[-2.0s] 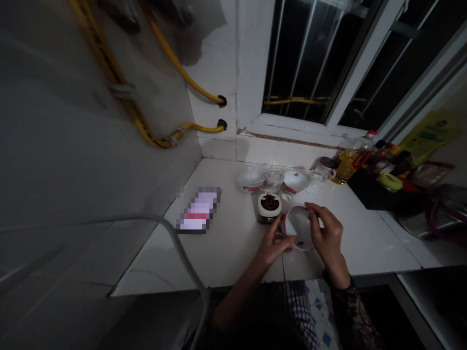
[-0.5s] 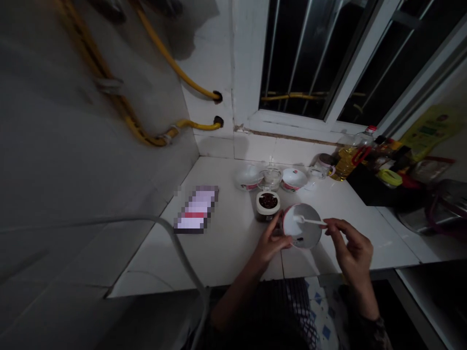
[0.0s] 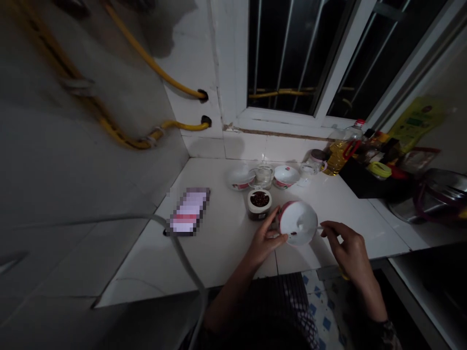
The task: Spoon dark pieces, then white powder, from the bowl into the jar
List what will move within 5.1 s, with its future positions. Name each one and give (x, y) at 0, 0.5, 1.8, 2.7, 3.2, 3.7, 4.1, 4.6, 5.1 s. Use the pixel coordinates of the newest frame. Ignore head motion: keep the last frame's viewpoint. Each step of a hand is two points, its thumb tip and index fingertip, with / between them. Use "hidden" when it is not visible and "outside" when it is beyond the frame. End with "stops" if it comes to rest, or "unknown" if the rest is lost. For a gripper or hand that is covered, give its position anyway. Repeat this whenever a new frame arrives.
white bowl with red pattern: (297, 223) (300, 225) (294, 229) (298, 231) (294, 230) (296, 227) (308, 222) (299, 221) (298, 220)
small white plastic spoon: (309, 227) (308, 229) (305, 233) (298, 242) (305, 235) (282, 196) (266, 197) (305, 220) (305, 225)
left hand: (288, 236)/(279, 207) (292, 238)/(286, 208) (286, 239)/(277, 210) (289, 238)/(285, 213) (282, 233)/(275, 211) (290, 225)/(286, 211) (291, 224)/(289, 210) (291, 221)/(282, 207) (273, 236)/(272, 228)
right hand: (325, 228)/(318, 225) (317, 227)/(311, 227) (320, 231)/(317, 232) (312, 243)/(307, 242) (323, 238)/(318, 237) (296, 196)/(291, 195) (280, 208)/(266, 199) (322, 221)/(318, 220) (317, 226)/(313, 225)

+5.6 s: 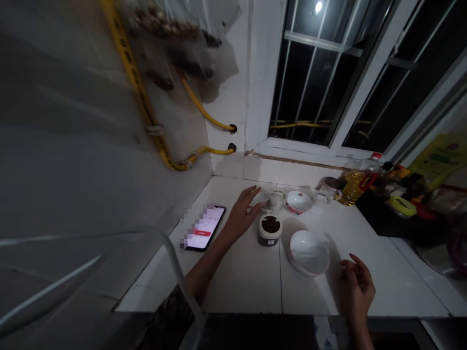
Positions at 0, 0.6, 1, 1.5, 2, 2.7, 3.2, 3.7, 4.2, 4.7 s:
small jar of white powder: (321, 198) (321, 198) (321, 198) (321, 198) (321, 197) (338, 208) (345, 228) (346, 241) stops
left hand: (260, 203)/(261, 190) (261, 234)/(270, 229) (280, 231)/(286, 218) (279, 241)/(286, 220) (280, 242)/(283, 214) stops
right hand: (347, 260)/(349, 254) (344, 259)/(344, 256) (343, 259)/(343, 256) (342, 244)/(344, 239) (312, 206)/(328, 190) (331, 212)/(347, 199) (339, 234)/(357, 216) (337, 250)/(357, 227) (359, 224)/(358, 215) (305, 204)/(303, 203)

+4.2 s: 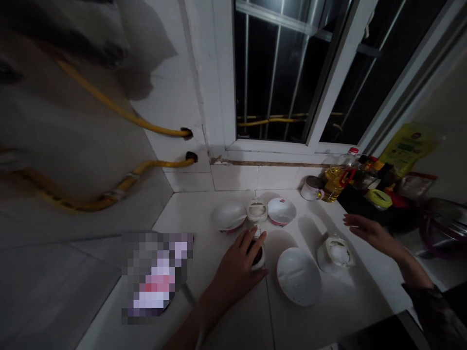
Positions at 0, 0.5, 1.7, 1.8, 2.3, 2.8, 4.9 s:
white bowl with red flowers: (282, 211) (282, 212) (318, 219) (323, 228) stops
small glass jar with cream rim: (257, 212) (257, 212) (257, 212) (257, 212) (254, 212) (253, 214) (298, 219)
white patterned bowl with spoon: (229, 216) (229, 216) (229, 216) (229, 216) (229, 216) (229, 216) (269, 212)
right hand: (348, 231)/(344, 218) (289, 211)/(287, 211) (327, 214)/(327, 217) (325, 204)/(325, 205) (260, 228)/(248, 197) (259, 226)/(250, 205) (279, 206)/(278, 207)

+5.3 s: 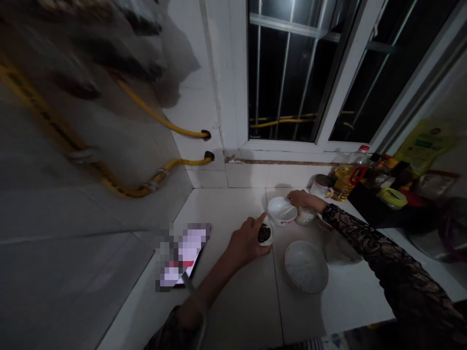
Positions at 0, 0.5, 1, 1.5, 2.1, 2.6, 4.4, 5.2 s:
white bowl with red pattern: (306, 267) (306, 267) (306, 267) (306, 267) (306, 267) (306, 267) (238, 210) (238, 210)
small jar of dark pieces: (264, 234) (262, 208) (266, 209) (265, 205) (263, 209) stops
small glass jar with cream rim: (305, 216) (305, 216) (312, 209) stops
left hand: (267, 247)/(265, 214) (266, 217)/(265, 192) (271, 218)/(275, 194) (279, 218)/(278, 200) (288, 227)/(283, 202) (292, 260)/(298, 246) (231, 203)/(225, 200) (295, 243)/(293, 234)
right hand: (293, 201)/(288, 202) (298, 201)/(294, 202) (317, 215)/(311, 192) (313, 216)/(306, 195) (345, 207)/(349, 192) (365, 244)/(365, 241) (366, 248)/(364, 244) (341, 267)/(343, 237)

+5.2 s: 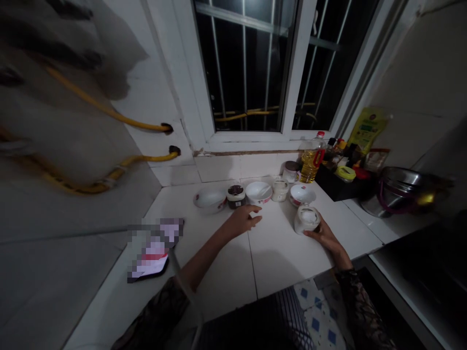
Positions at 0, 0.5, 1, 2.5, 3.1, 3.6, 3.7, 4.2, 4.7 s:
small jar of white powder: (307, 220) (318, 219) (328, 216) (247, 204) (223, 216) (228, 217) (227, 218) stops
white bowl with red flowers: (302, 195) (302, 195) (303, 197) (261, 244) stops
left hand: (264, 218)/(263, 212) (303, 199)/(297, 194) (301, 200)/(295, 194) (232, 228)/(226, 206) (230, 233)/(211, 200) (235, 235)/(216, 201) unknown
right hand: (304, 231)/(307, 209) (311, 228)/(319, 209) (320, 221)/(330, 207) (242, 215)/(245, 190) (223, 235)/(216, 208) (231, 235)/(221, 212) (234, 232)/(224, 209) (268, 212)/(268, 204) (268, 215)/(269, 208)

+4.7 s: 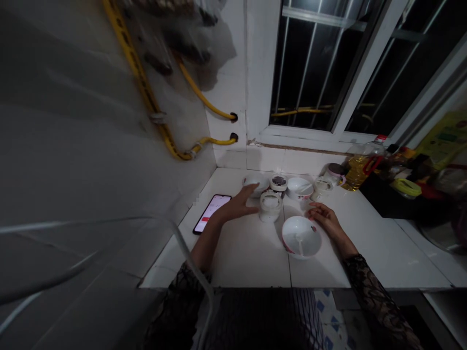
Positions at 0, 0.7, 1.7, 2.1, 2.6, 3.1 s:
small white plastic spoon: (300, 244) (300, 244) (300, 244) (300, 244) (299, 242) (312, 244)
left hand: (258, 208)/(259, 182) (277, 204)/(276, 188) (265, 186)/(268, 195) (262, 195)/(263, 201) (263, 194)/(265, 194) (275, 199)/(274, 193)
right hand: (310, 212)/(309, 206) (310, 210)/(309, 206) (311, 211)/(309, 209) (313, 209)/(311, 208) (302, 256)/(301, 241) (327, 243)/(319, 245)

